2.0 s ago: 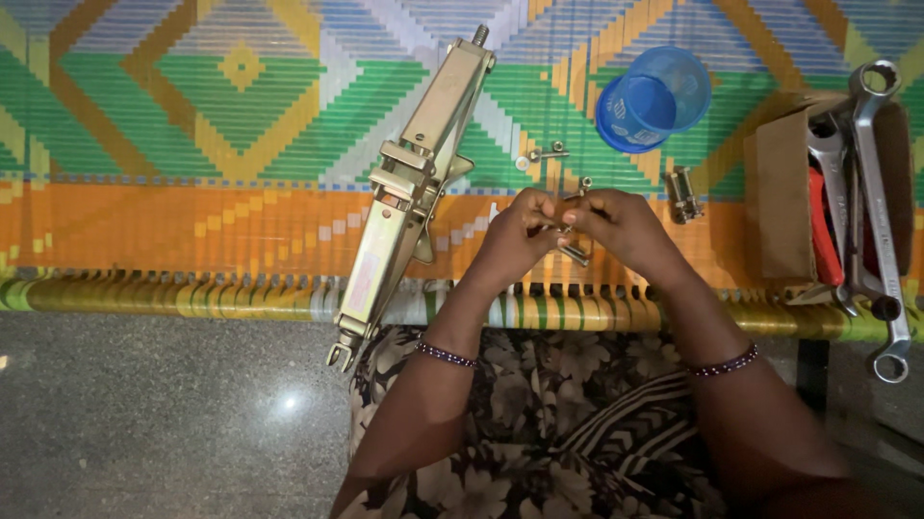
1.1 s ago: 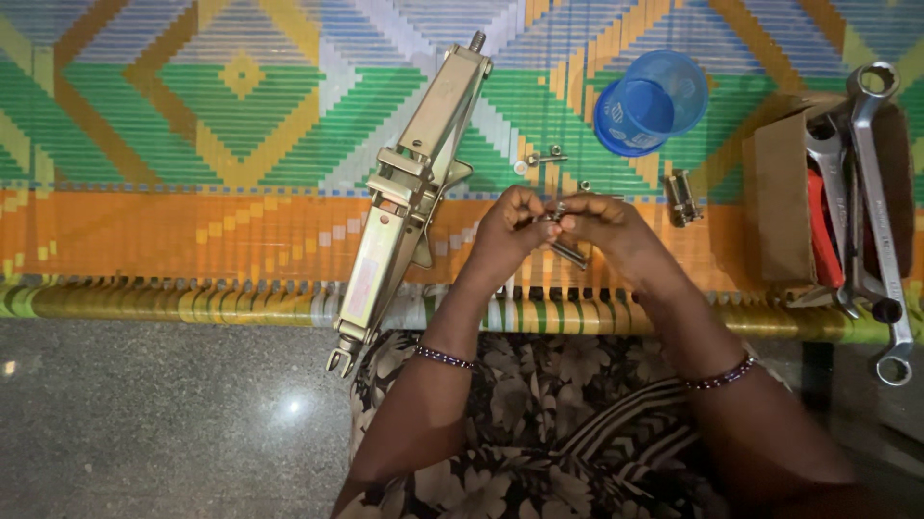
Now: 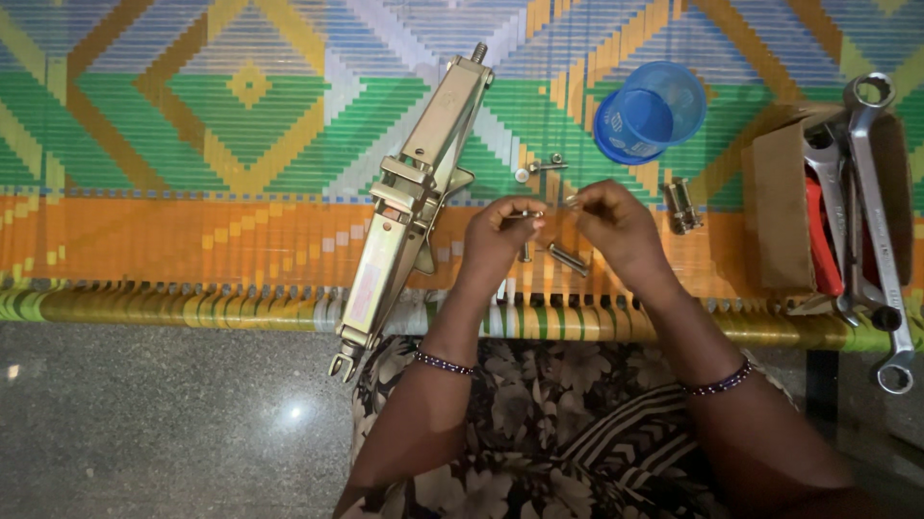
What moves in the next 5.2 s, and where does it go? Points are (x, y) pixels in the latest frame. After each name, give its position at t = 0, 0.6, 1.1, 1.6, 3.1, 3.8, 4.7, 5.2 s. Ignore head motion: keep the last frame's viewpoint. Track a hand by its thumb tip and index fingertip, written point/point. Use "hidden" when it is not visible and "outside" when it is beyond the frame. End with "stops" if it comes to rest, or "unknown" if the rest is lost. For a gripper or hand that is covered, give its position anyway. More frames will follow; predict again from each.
long silver bolt: (572, 200) (570, 215) (572, 219) hidden (571, 238) (581, 228) stops
short silver bolt: (520, 216) (539, 215) (542, 218) hidden hidden hidden hidden hidden
left hand: (540, 222)/(542, 206) (541, 219)/(537, 202) (546, 223)/(542, 209) (545, 232)/(553, 212) (550, 229)/(559, 211) (542, 232)/(550, 219) (554, 234)/(546, 213) (559, 234)/(554, 215)
right hand: (574, 213)/(575, 202) (566, 221)/(561, 206) (563, 222)/(559, 207) (564, 219)/(562, 219) (569, 230)/(570, 251) (565, 236)/(568, 221) (565, 237)/(566, 228) (574, 240)/(571, 232)

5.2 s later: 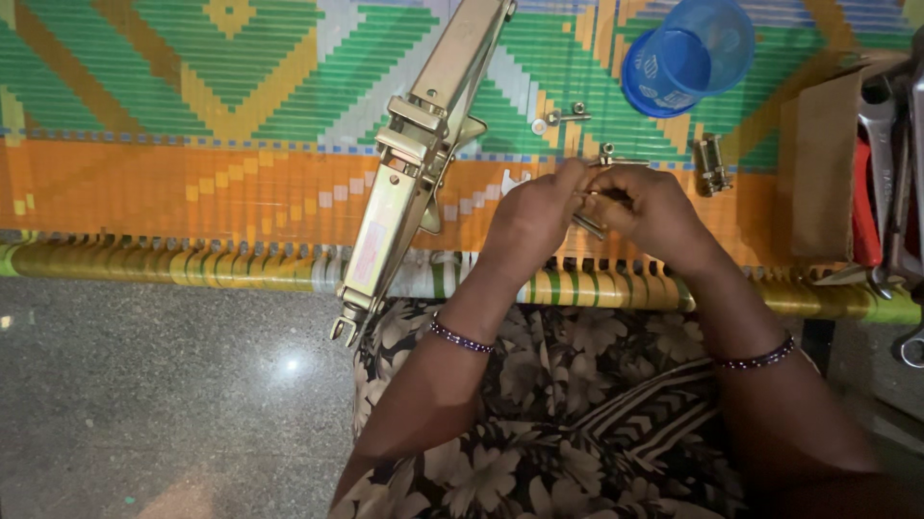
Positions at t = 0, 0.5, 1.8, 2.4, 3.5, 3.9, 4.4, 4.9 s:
long silver bolt: (603, 195) (596, 184) (598, 192) (598, 187) (603, 187) (603, 187) (607, 183) (620, 180)
small silver hex nut: hidden (575, 185) (588, 198) (588, 194) (590, 193) (589, 191) (591, 191) (598, 190)
left hand: (579, 198)/(575, 177) (570, 191)/(569, 170) (588, 205)/(593, 185) (583, 198)/(588, 192) (582, 195)/(582, 196) (583, 197)/(586, 190) stops
right hand: (594, 205)/(591, 196) (602, 202)/(604, 158) (603, 170)/(635, 187) (611, 171)/(614, 171) (613, 170)/(622, 185) (611, 166)/(626, 193) (623, 159)/(603, 166) (602, 199)/(597, 177)

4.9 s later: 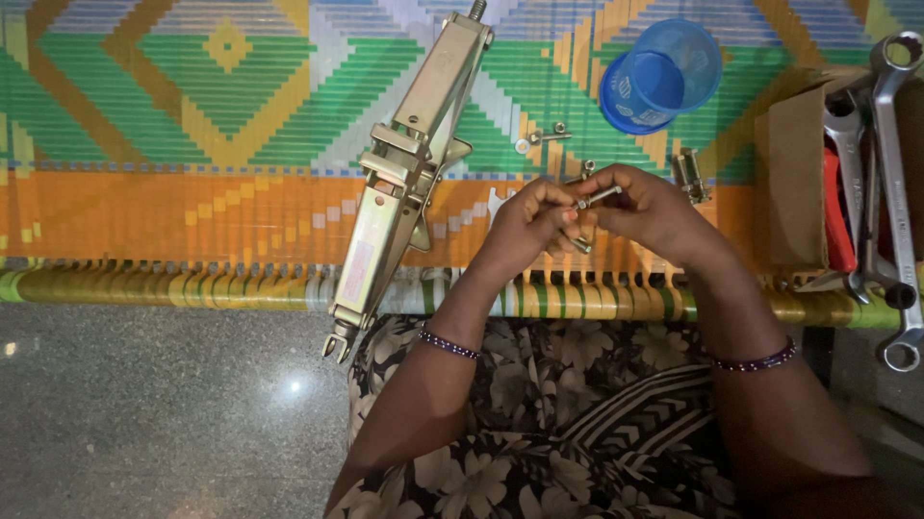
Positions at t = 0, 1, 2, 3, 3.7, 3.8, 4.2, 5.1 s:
left hand: (571, 209)/(573, 207) (565, 195)/(560, 207) (568, 206)/(557, 189) (548, 194)/(570, 175) (574, 203)/(575, 183) (570, 202)/(569, 184) (558, 197)/(567, 168) (564, 199)/(569, 154)
right hand: (586, 213)/(580, 192) (585, 213)/(579, 194) (581, 192)/(573, 216) (598, 204)/(582, 182) (585, 207)/(577, 177) (584, 207)/(579, 178) (584, 202)/(586, 184) (579, 206)/(575, 194)

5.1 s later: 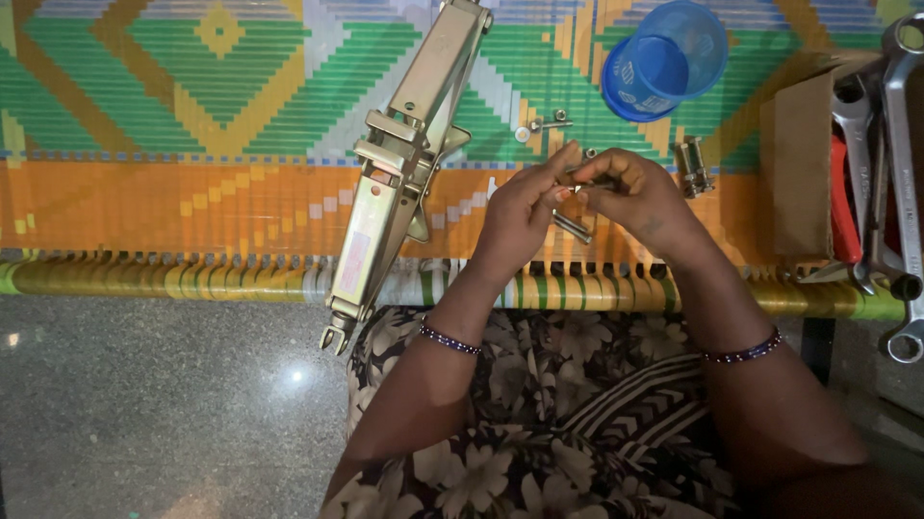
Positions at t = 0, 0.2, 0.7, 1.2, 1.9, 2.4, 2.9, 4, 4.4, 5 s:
small silver hex nut: (579, 189) (582, 191) (587, 195) (591, 195) (591, 193) (597, 195) (591, 194) (593, 197) (590, 194) (588, 192)
left hand: (568, 187)/(574, 141) (565, 196)/(579, 143) (568, 200)/(580, 129) (580, 202)/(568, 187) (570, 197)/(586, 175) (564, 195)/(582, 182) (571, 191)/(566, 182) (577, 192)/(566, 188) (575, 181)/(566, 191) (570, 178)/(563, 195)
right hand: (583, 195)/(580, 182) (583, 191)/(578, 188) (589, 184)/(579, 193) (593, 174)/(579, 187) (594, 175)/(595, 184) (592, 175)/(583, 189) (592, 175)/(595, 185) (594, 176)/(588, 186) (593, 177)/(595, 182) (590, 205)/(594, 184)

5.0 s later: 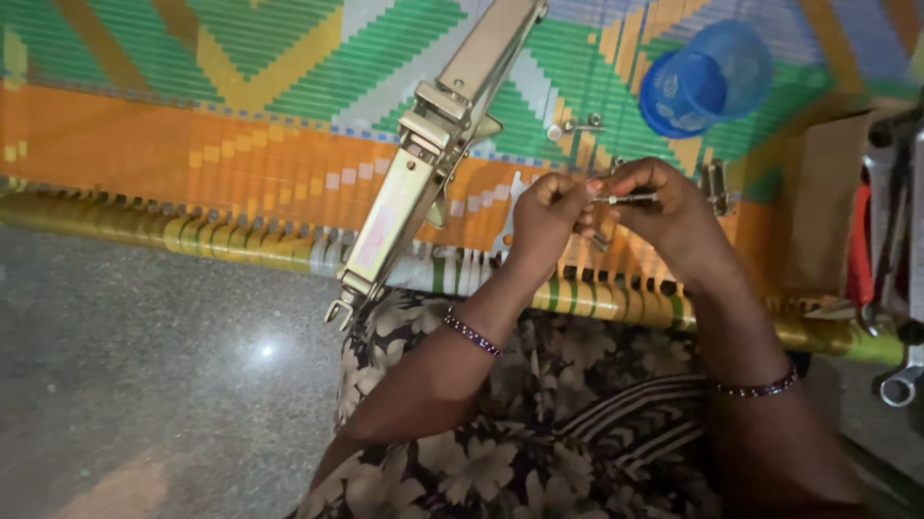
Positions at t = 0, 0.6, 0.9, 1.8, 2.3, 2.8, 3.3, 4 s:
short silver bolt: hidden hidden hidden (630, 189) (607, 189) (585, 189) (587, 191) (578, 200)
left hand: (594, 184)/(584, 199) (592, 181)/(587, 196) (593, 180)/(584, 200) (597, 200)/(597, 179) (601, 198)/(609, 184) (599, 198)/(603, 176) (601, 200)/(601, 176) (593, 210)/(595, 197)
right hand: (612, 212)/(620, 192) (620, 209)/(618, 172) (620, 210)/(618, 176) (627, 209)/(619, 181) (633, 190)/(618, 176) (620, 193)/(617, 184) (622, 195)/(614, 174) (607, 213)/(601, 193)

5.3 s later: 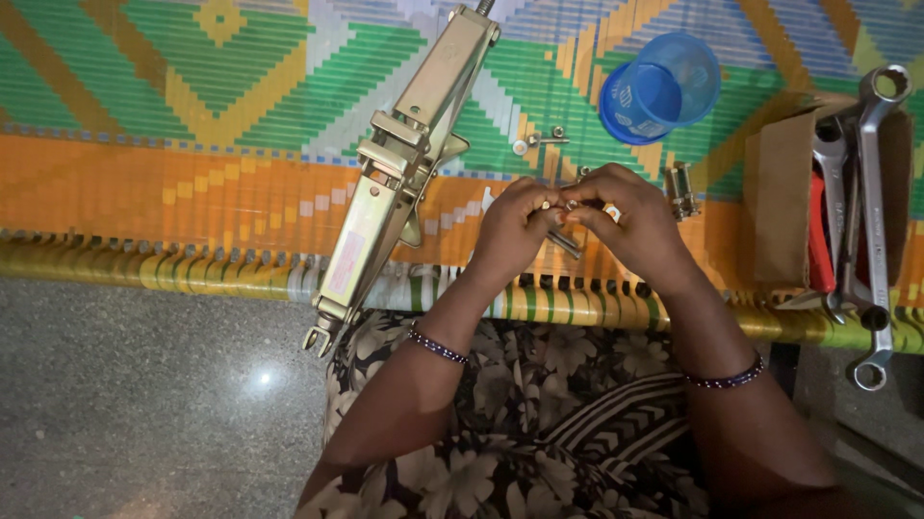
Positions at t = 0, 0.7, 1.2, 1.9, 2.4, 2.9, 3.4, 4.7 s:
long silver bolt: (606, 209) (586, 186) (597, 189) (611, 193) (586, 191) (581, 194) hidden (582, 196)
left hand: (557, 212)/(558, 203) (550, 214)/(558, 196) (563, 223)/(567, 195) (560, 208)/(559, 194) (557, 205)/(558, 198) (560, 202)/(559, 202) (563, 211)/(569, 186) (567, 207)/(572, 195)
right hand: (567, 213)/(567, 196) (554, 211)/(564, 199) (568, 212)/(573, 198) (619, 169)/(612, 169) (596, 196)/(589, 176) (590, 197)/(584, 180) (593, 187)/(588, 195) (595, 195)/(589, 181)

